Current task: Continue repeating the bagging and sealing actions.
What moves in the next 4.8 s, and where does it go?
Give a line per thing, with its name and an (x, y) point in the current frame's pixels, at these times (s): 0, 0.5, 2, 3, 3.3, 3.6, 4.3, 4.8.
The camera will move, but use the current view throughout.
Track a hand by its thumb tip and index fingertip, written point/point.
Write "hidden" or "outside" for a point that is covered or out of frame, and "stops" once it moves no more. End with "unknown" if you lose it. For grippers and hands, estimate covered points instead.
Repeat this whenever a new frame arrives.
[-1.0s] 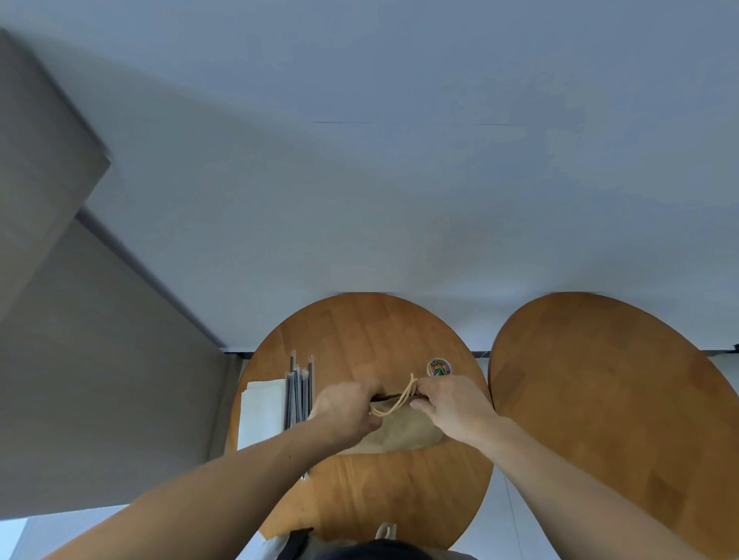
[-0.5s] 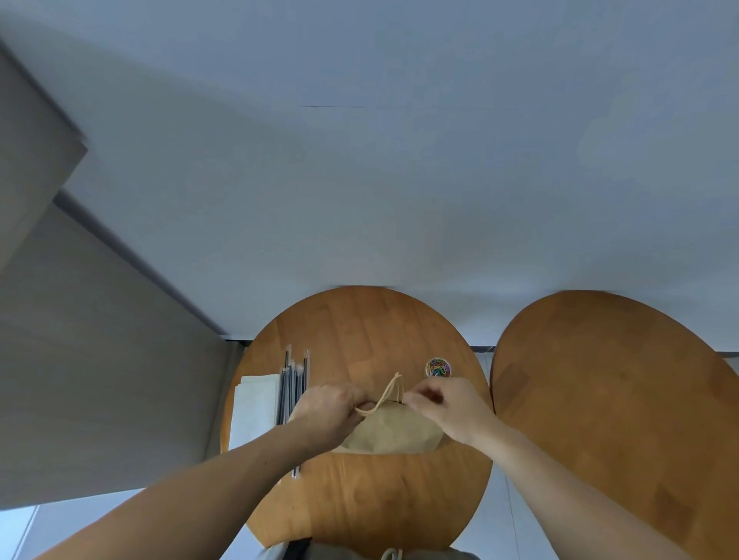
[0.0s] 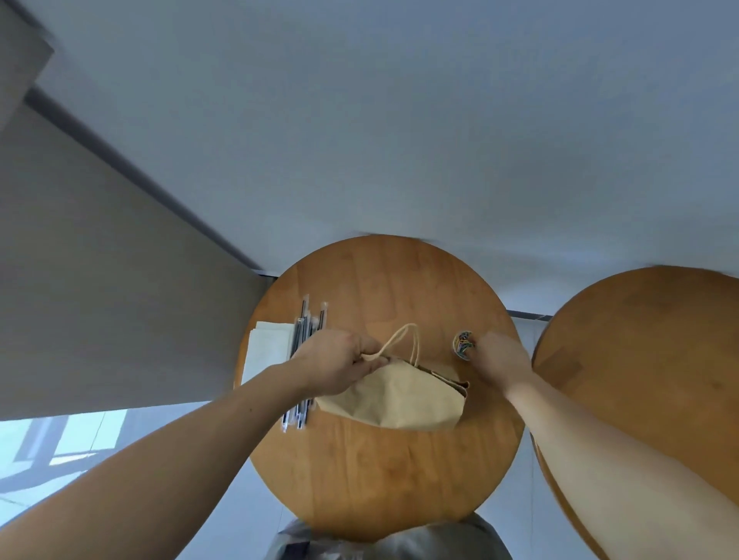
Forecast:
brown paper bag with handles: (395, 395) (403, 396) (369, 423) (373, 426) stops
left hand: (384, 356)/(387, 357) (381, 363)/(371, 372) (375, 376)/(367, 385) (376, 377)/(377, 376) (378, 376)/(379, 371) (381, 374)/(363, 383) (380, 374)/(369, 378) (379, 379)/(371, 384)
right hand: (481, 346)/(478, 353) (474, 342)/(473, 343) (403, 405)/(408, 398) (394, 381)/(386, 372) (393, 373)/(396, 380) (388, 372)/(388, 381) (382, 369)/(375, 354) (384, 368)/(379, 358)

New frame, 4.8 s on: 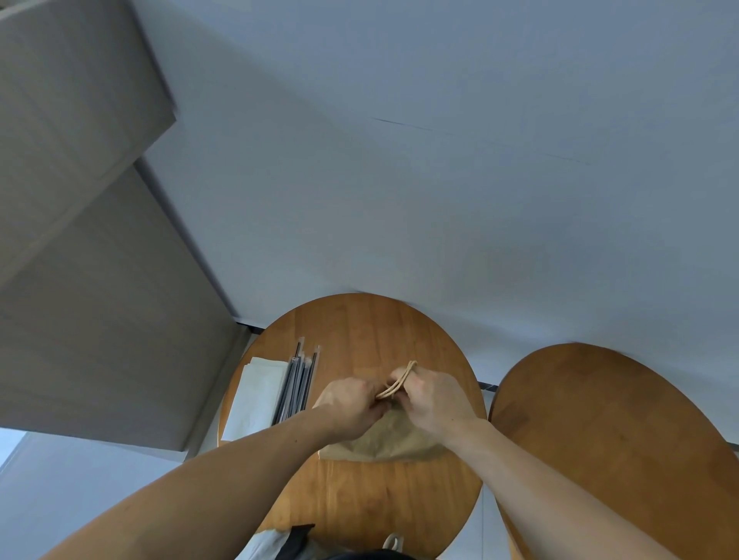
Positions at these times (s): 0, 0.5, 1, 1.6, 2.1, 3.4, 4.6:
brown paper bag with handles: (383, 436) (382, 436) (383, 434) (386, 436) (386, 437) (376, 428) outside
left hand: (387, 399)/(377, 405) (386, 397)/(382, 400) (386, 397)/(384, 402) (387, 397)/(387, 400) (387, 399)/(385, 401) (314, 401)/(317, 413) unknown
right hand: (395, 387)/(389, 380) (394, 394)/(389, 386) (392, 393)/(392, 396) (394, 398)/(392, 394) (394, 407)/(406, 410) (429, 396)/(430, 398) unknown

